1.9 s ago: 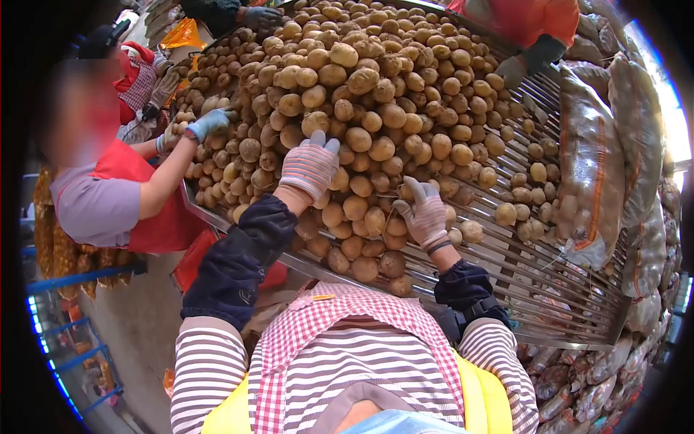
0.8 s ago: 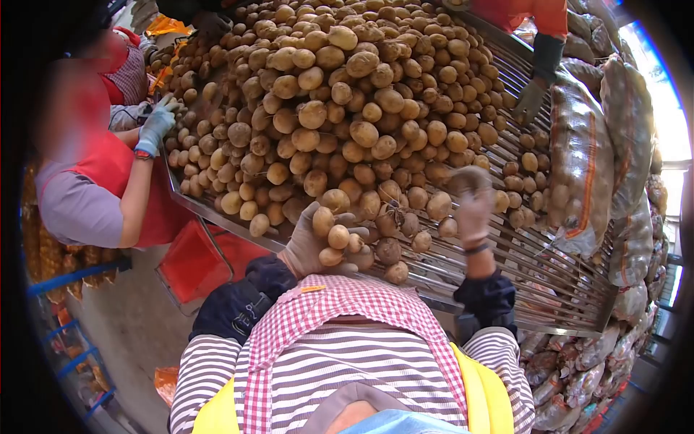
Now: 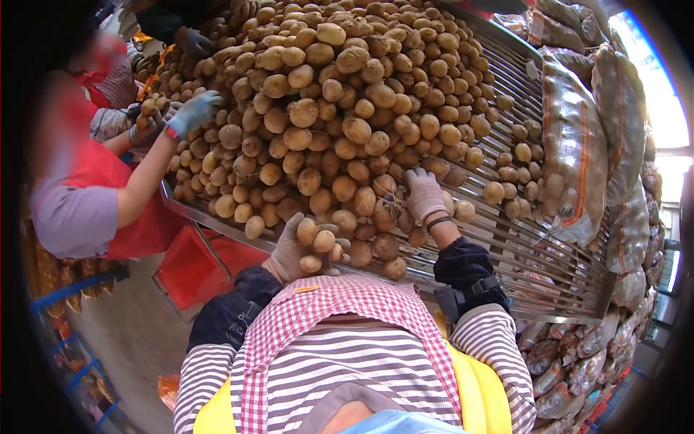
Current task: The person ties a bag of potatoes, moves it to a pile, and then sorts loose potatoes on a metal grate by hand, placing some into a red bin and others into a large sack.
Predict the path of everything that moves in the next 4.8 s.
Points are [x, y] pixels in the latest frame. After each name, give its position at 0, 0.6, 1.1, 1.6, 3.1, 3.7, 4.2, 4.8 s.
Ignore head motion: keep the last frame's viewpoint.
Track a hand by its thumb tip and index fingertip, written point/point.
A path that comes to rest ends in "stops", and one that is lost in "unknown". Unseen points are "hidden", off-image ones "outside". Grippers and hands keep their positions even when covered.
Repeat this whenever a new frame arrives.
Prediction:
handful of small potatoes: [319, 245] [315, 243] [314, 241] [315, 243] [301, 251] [277, 259] [221, 278] [232, 284]
left hand: [297, 210]/[336, 226] [292, 210]/[332, 227] [292, 210]/[330, 224] [293, 211]/[330, 226] [281, 221]/[316, 233] [256, 228]/[294, 238] [195, 273]/[209, 262] [211, 284]/[231, 266]
right hand: [407, 195]/[407, 179] [414, 153]/[424, 136] [398, 159]/[404, 135] [407, 148]/[405, 141] [289, 54]/[262, 48] [313, 130]/[305, 119] [244, 165]/[234, 159] [238, 287]/[222, 279]

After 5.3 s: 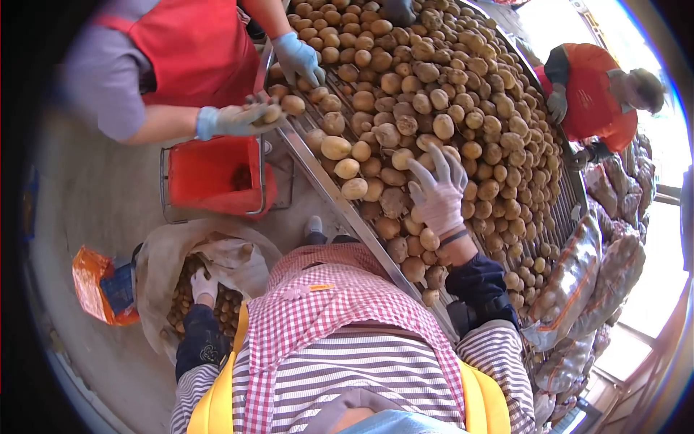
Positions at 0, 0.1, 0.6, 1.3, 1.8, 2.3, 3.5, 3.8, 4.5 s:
left hand: [218, 275]/[205, 267] [229, 250]/[218, 237] [353, 201]/[356, 159] [426, 218]/[438, 204] [416, 160]/[415, 144] [416, 223]/[414, 235] [379, 202]/[379, 205] [378, 215]/[378, 215] [331, 144]/[324, 138]
right hand: [414, 185]/[407, 163] [415, 177]/[402, 157] [424, 92]/[423, 75] [487, 250]/[495, 242] [472, 240]/[485, 228] [450, 220]/[453, 201] [452, 218]/[452, 207] [331, 219]/[320, 205] [404, 163]/[401, 140]

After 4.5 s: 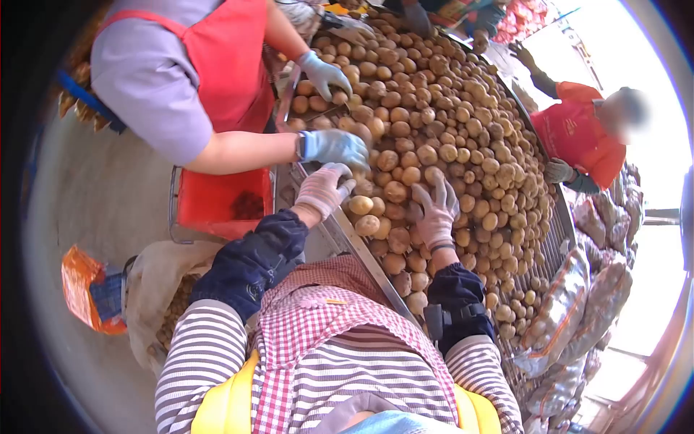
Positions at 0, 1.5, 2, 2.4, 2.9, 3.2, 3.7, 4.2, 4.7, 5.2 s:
handful of small round potatoes: hidden [351, 166] [333, 175] [328, 183] [349, 183] [353, 182] [361, 184] [371, 177] [369, 181] [236, 193]
pair of brown potatoes: hidden hidden hidden hidden hidden hidden hidden hidden [399, 133] [286, 161]
left hand: [353, 186]/[345, 179] [355, 143]/[367, 156] [332, 151]/[346, 161] [322, 157]/[345, 166] [334, 154]/[361, 159] [340, 156]/[364, 162] [350, 155]/[378, 162] [351, 152]/[382, 155] [349, 156]/[378, 161] [209, 190]/[234, 181]
right hand: [414, 206]/[414, 185] [383, 163]/[378, 146] [376, 153]/[376, 152] [363, 175]/[359, 173] [423, 163]/[424, 143] [449, 155]/[446, 145] [423, 164]/[430, 143] [423, 125]/[433, 113] [397, 143]/[408, 129] [294, 172]/[297, 141]

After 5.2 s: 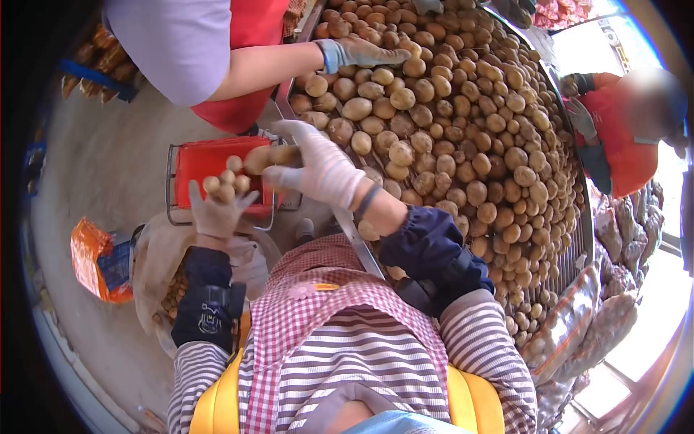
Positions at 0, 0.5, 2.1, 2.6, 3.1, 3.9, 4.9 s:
handful of small yellow potatoes: hidden hidden [341, 213] [359, 240] [357, 251] [382, 225] [381, 228]
left hand: [198, 180]/[225, 168] [374, 259]/[388, 224] [344, 194]/[350, 204] [376, 210]/[379, 230] [384, 226]/[385, 250] [379, 187]/[401, 217] [382, 191]/[402, 221]
right hand: [279, 173]/[286, 133] [406, 257]/[404, 231] [398, 245]/[399, 225] [395, 239]/[396, 226] [396, 234]/[393, 218] [434, 146]/[429, 130] [460, 117]/[446, 103]

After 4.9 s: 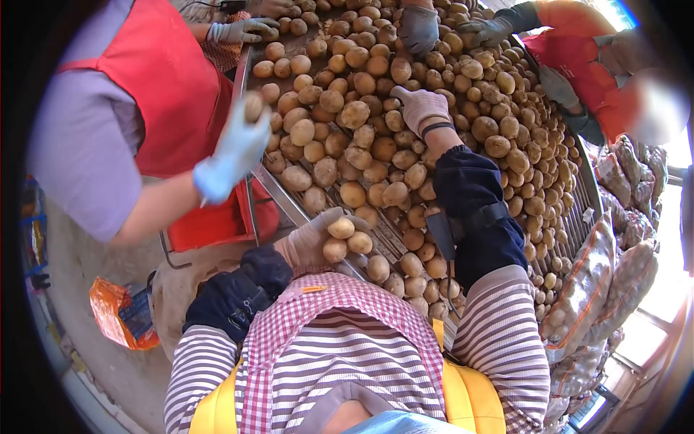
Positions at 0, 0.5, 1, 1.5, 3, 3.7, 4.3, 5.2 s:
handful of small yellow potatoes: [345, 240] [345, 237] [340, 220] [333, 229] hidden hidden hidden hidden
few small brown potatoes: hidden hidden hidden hidden [255, 216] [226, 302] hidden hidden
left hand: [336, 203]/[367, 227] [335, 204]/[366, 225] [319, 188]/[358, 200] [304, 193]/[346, 202] [217, 244]/[242, 230] [222, 286]/[229, 292] [303, 220]/[296, 192] [333, 197]/[335, 164]
right hand: [412, 102]/[395, 91] [404, 109]/[389, 98] [380, 162]/[376, 133] [420, 176]/[411, 166] [250, 169]/[237, 195] [351, 223]/[342, 220] [394, 198]/[380, 179] [385, 49]/[365, 36]

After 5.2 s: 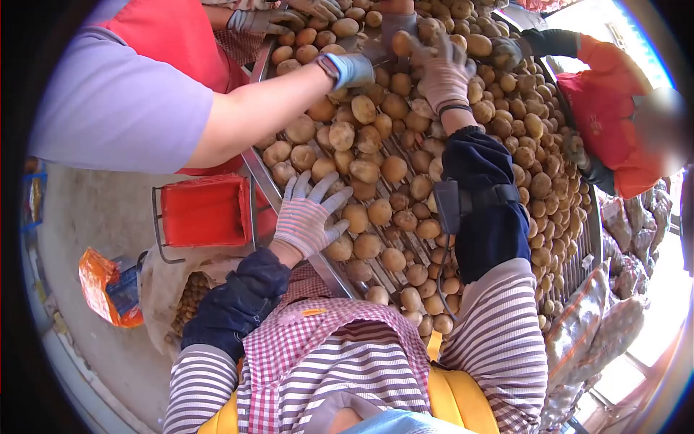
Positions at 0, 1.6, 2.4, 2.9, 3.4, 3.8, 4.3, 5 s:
left hand: [342, 225]/[348, 190] [217, 283]/[215, 273] [326, 283]/[324, 265] [388, 230]/[396, 207] [391, 205]/[403, 194] [403, 208]/[421, 204] [399, 235]/[411, 221] [397, 247]/[403, 227]
right hand: [422, 69]/[403, 50] [338, 203]/[337, 174] [447, 283]/[454, 270] [423, 237]/[419, 222] [423, 229]/[422, 223] [415, 258]/[429, 244] [414, 262]/[412, 257] [426, 256]/[427, 244]

